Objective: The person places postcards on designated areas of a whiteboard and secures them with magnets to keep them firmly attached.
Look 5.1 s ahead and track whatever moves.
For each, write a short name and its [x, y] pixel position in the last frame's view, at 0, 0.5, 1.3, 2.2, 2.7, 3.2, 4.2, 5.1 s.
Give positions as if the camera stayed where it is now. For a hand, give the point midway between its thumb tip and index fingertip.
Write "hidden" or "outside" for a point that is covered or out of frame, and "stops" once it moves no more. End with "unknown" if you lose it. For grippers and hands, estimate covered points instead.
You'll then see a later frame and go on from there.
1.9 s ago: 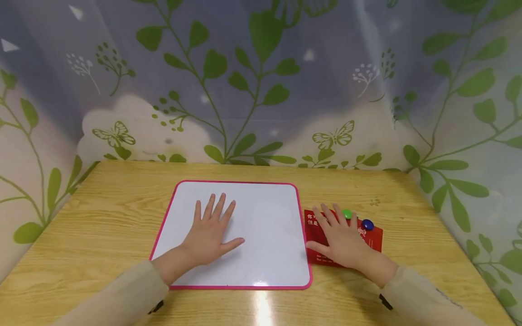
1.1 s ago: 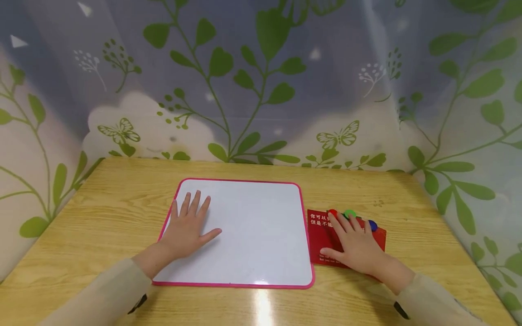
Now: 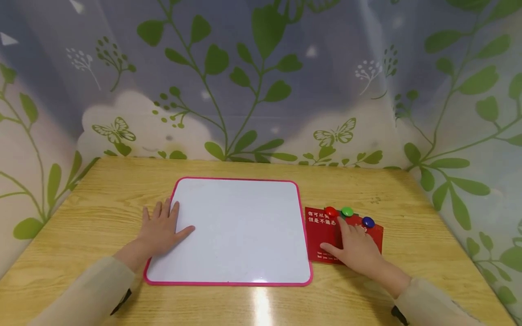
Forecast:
dark red postcard with white text: [324, 235] [324, 235] [321, 233] [318, 228] [319, 221] [326, 220] [326, 226] [326, 221]
right hand: [326, 228] [327, 226] [333, 220] [319, 244] [324, 242] [335, 233] [338, 235] [337, 216]

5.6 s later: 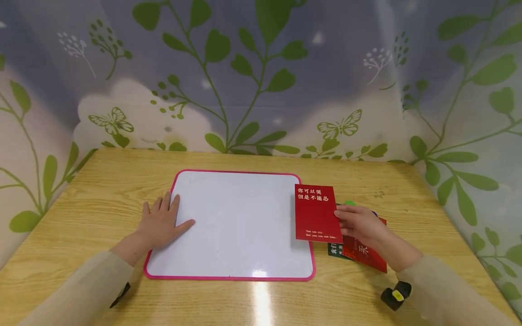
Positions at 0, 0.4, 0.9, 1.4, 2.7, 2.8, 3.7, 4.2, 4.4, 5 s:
dark red postcard with white text: [317, 213] [294, 216] [283, 221] stops
red round magnet: [328, 195] [328, 195] [328, 195] [328, 195] [328, 195] [328, 195] [327, 194] [327, 194] [326, 193] [305, 190]
right hand: [330, 207] [308, 208] [297, 212] [305, 207] [330, 196] [330, 196] [325, 192] [325, 193] [324, 192] [304, 189]

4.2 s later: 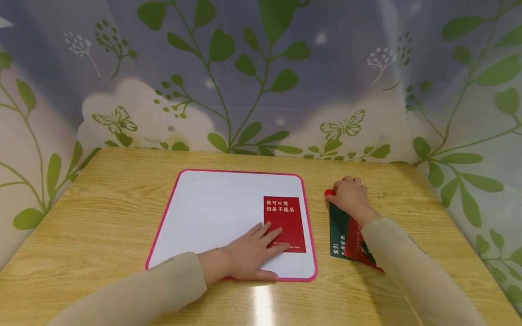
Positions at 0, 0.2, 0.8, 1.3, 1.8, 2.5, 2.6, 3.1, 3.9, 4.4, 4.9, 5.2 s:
bright red postcard with large characters: [356, 244] [356, 244] [356, 244] [356, 244] [356, 244] [356, 244] [356, 244] [356, 244] [356, 244] [356, 244] [367, 240] [366, 239]
red round magnet: [329, 194] [329, 193] [308, 190] [291, 191] [282, 197] stops
right hand: [327, 194] [326, 193] [307, 190] [291, 192] [283, 198] [283, 200] [283, 199] [295, 198] [336, 203] [363, 214] [372, 226] [372, 224]

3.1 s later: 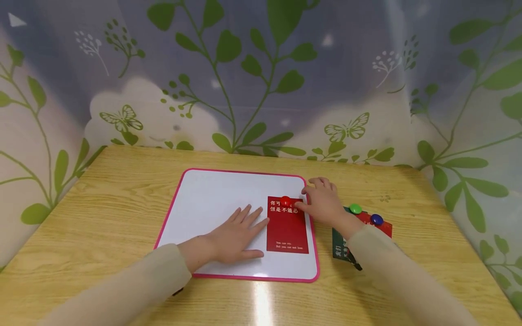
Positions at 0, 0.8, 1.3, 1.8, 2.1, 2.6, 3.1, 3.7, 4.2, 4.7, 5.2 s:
bright red postcard with large characters: [380, 228] [380, 228] [380, 228] [363, 238] [362, 238] [356, 233] [359, 229] [375, 233] [369, 223] [329, 215] [287, 209]
left hand: [266, 234] [208, 215] [195, 210] [196, 210] unknown
right hand: [298, 199] [339, 205] [366, 216] [375, 229] [375, 227] [372, 220] [375, 215] [388, 213] [377, 204] [341, 192] [304, 185]

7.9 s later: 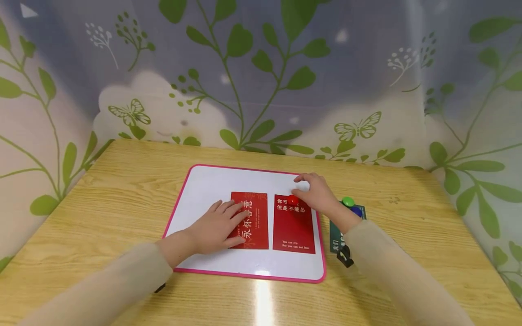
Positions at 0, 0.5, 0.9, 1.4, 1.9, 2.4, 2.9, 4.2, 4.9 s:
blue round magnet: [356, 212] [356, 212] [356, 212] [356, 212] [356, 212] [353, 203] [333, 191] [260, 190] [254, 196]
right hand: [292, 185] [303, 186] [323, 190] [348, 205] [350, 210] [348, 203] [330, 191] [260, 189] [254, 195]

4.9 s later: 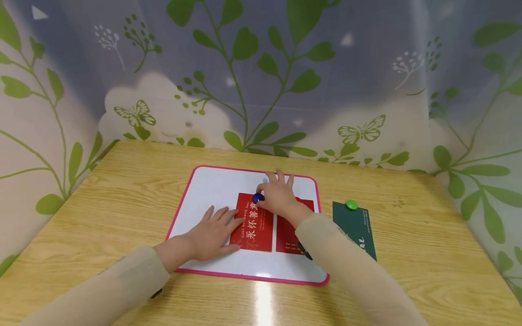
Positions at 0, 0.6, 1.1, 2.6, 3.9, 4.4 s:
right hand: [257, 196] [259, 188] [285, 185] [353, 217] [358, 214] [366, 210]

